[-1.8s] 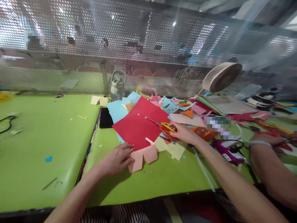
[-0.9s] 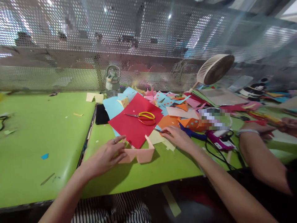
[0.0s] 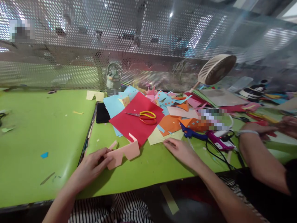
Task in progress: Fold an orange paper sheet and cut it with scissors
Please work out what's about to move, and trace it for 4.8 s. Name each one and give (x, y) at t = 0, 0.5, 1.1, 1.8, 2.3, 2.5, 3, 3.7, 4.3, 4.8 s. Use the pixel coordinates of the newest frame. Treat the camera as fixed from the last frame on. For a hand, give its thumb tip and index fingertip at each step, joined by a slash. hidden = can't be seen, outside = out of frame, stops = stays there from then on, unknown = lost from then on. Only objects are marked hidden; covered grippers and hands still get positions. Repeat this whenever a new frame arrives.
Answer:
pink paper glasses cutout: (124, 153) (122, 153) (123, 152) (124, 152) (132, 162) (131, 159) (120, 148) (120, 148) (120, 148) (132, 156)
dark metal tweezers: (170, 142) (159, 131) (152, 138) (150, 139) (149, 141) (149, 141) (152, 149) stops
left hand: (112, 156)/(112, 160) (112, 155)/(112, 159) (113, 155)/(112, 161) (112, 155)/(114, 157) (114, 164)/(119, 162) (113, 160)/(117, 158) (100, 146)/(96, 134) (114, 145)/(114, 133) (133, 136)/(139, 129) (125, 162)/(127, 144)
right hand: (165, 142)/(163, 145) (157, 131)/(152, 126) (151, 138)/(157, 133) (156, 121)/(158, 122) (144, 127)/(145, 130) (144, 143)/(145, 143) (155, 144)/(155, 144) (157, 128)/(158, 129) (140, 145)/(143, 142) (148, 142)/(148, 140)

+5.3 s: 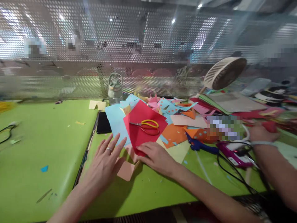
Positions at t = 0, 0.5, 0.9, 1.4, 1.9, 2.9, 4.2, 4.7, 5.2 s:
rectangular orange paper sheet: (174, 134) (174, 134) (174, 134) (177, 128) (181, 135) (166, 151) (164, 157) (167, 158) (101, 210)
large orange paper offcut: hidden hidden hidden hidden (192, 133) (178, 144) (180, 148) (182, 139) (207, 165)
left hand: (122, 155)/(126, 139) (140, 159)/(135, 149) (138, 161)/(132, 152) (137, 163)/(132, 152) (135, 169)/(138, 150) (141, 162)/(146, 162) (164, 141)/(157, 139) (159, 133)/(156, 131) (102, 178)/(108, 166)
right hand: (137, 155)/(136, 149) (142, 165)/(139, 157) (169, 140)/(170, 140) (181, 125)/(179, 129) (179, 145)/(174, 142) (171, 147)/(172, 139) (175, 145)/(166, 141) (182, 133)/(189, 119) (147, 187)/(143, 175)

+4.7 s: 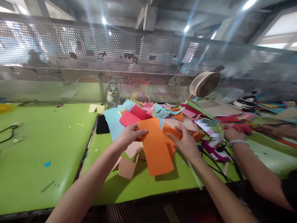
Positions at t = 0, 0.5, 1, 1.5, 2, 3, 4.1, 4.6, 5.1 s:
pink paper glasses cutout: (127, 166) (127, 166) (120, 142) stops
rectangular orange paper sheet: (156, 147) (110, 177) (111, 168) (123, 178) (118, 165) (115, 168) (124, 169) (130, 182) (122, 185)
large orange paper offcut: (171, 138) (167, 149) stops
left hand: (150, 130)/(148, 129) (103, 163)/(106, 158) (100, 153)/(100, 149) (122, 199)/(116, 178) (114, 184)/(115, 184) (107, 183)/(105, 187) (102, 189)/(113, 186) (106, 198)/(115, 186) (90, 208)/(105, 191)
right hand: (170, 131)/(175, 120) (140, 176)/(137, 163) (130, 139)/(129, 132) (128, 183)/(123, 175) (119, 179)/(116, 181) (122, 181)/(126, 184) (124, 181)/(124, 182) unknown

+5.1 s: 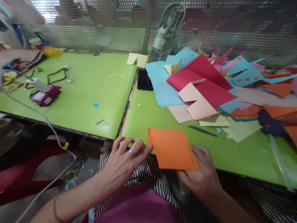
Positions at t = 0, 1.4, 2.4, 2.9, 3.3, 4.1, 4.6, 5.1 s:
rectangular orange paper sheet: (172, 149) (158, 128) (154, 130) (153, 129) (152, 131) (155, 132) (156, 132) (158, 132)
left hand: (136, 154)/(151, 147) (147, 129)/(153, 121) (151, 127)/(165, 122) (155, 128)/(157, 123) (154, 128)/(158, 120) (158, 130)/(167, 121) (158, 130)/(165, 122) (160, 131)/(165, 123)
right hand: (177, 158)/(172, 163) (169, 148)/(160, 144) (295, 149)/(285, 143) (296, 138)/(287, 134) (253, 129)/(245, 123) (201, 99)/(201, 94) (213, 125)/(213, 126) (229, 100)/(230, 103)

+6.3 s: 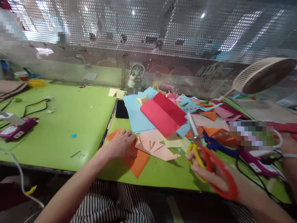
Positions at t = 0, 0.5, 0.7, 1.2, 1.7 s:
pink paper glasses cutout: (155, 149) (179, 132) (184, 130) (201, 123) (201, 123)
rectangular orange paper sheet: (132, 155) (132, 154) (132, 154) (133, 153) (151, 162)
large red and yellow scissors: (204, 158) (214, 127) (208, 138) (191, 170) (193, 171)
left hand: (135, 153)/(134, 143) (134, 153)/(134, 143) (134, 152)/(132, 144) (134, 152)/(133, 147) (148, 155)/(144, 150)
right hand: (191, 156)/(192, 154) (189, 135)/(198, 135) unknown

